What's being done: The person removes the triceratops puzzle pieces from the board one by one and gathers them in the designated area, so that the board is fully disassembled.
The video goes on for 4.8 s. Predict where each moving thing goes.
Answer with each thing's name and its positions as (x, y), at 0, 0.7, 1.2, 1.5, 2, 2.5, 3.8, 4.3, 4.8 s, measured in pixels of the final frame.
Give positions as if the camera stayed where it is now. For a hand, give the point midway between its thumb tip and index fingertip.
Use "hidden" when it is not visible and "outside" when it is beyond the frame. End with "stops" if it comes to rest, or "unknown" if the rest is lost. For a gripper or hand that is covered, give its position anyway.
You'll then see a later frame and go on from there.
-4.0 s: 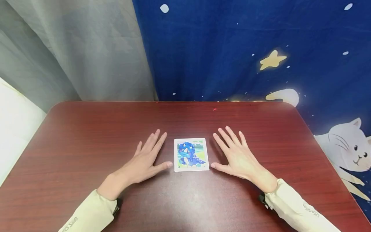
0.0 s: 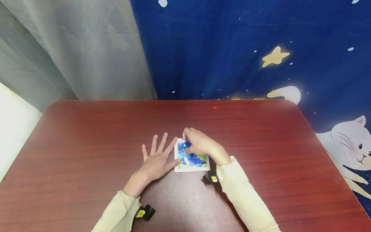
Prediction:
blue and white corner puzzle piece: (183, 146) (183, 146) (185, 145) (204, 141) (211, 142) stops
right hand: (181, 147) (180, 146) (185, 144) (203, 141) (210, 143) (210, 144) (208, 143) (206, 140) (208, 140)

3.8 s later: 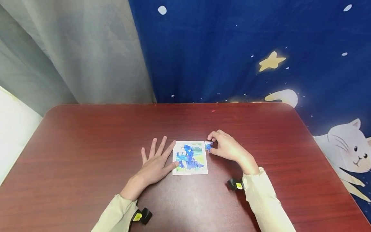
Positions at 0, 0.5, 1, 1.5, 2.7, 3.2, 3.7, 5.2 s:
right hand: (206, 145) (205, 142) (207, 142) (207, 143) (183, 150) (184, 150) (184, 149) (188, 145)

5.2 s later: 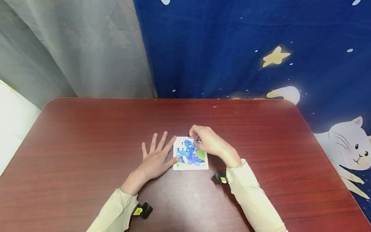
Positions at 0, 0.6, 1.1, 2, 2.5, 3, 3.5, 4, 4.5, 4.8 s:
blue edge puzzle piece: (189, 143) (189, 143) (189, 143) (189, 143) (189, 143) (189, 143) (190, 143) (195, 136) (218, 134) (221, 137)
right hand: (189, 141) (188, 143) (189, 142) (191, 142) (191, 143) (190, 141) (192, 143) (197, 136) (221, 134) (224, 136)

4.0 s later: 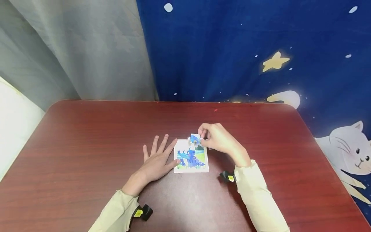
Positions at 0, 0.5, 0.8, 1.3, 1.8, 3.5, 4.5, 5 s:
blue edge puzzle piece: (195, 139) (219, 137) (222, 139) stops
right hand: (198, 139) (221, 137) (225, 139) stops

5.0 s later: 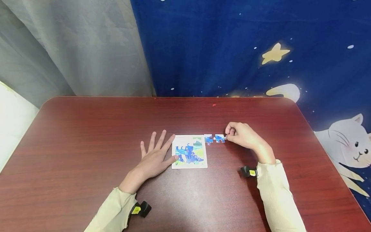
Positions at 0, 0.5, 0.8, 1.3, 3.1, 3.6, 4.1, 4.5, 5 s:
green landscape corner puzzle piece: (197, 142) (197, 142) (197, 142) (197, 142) (198, 141) (199, 141) (199, 140) (200, 140) (205, 134)
right hand: (224, 136) (208, 142) (195, 147) (193, 147) (196, 142) (196, 142) (197, 142) (197, 142) (204, 134)

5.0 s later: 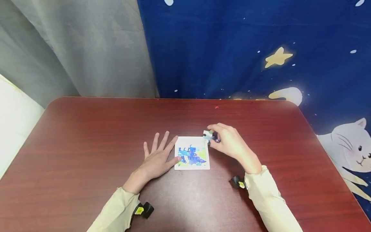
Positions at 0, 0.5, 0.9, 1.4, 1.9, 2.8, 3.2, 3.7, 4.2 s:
green landscape corner puzzle piece: (208, 135) (230, 134) (236, 137) (235, 139) stops
right hand: (207, 135) (228, 134) (235, 137) (234, 140) (233, 141) (233, 140) (233, 140) (235, 137) (204, 142)

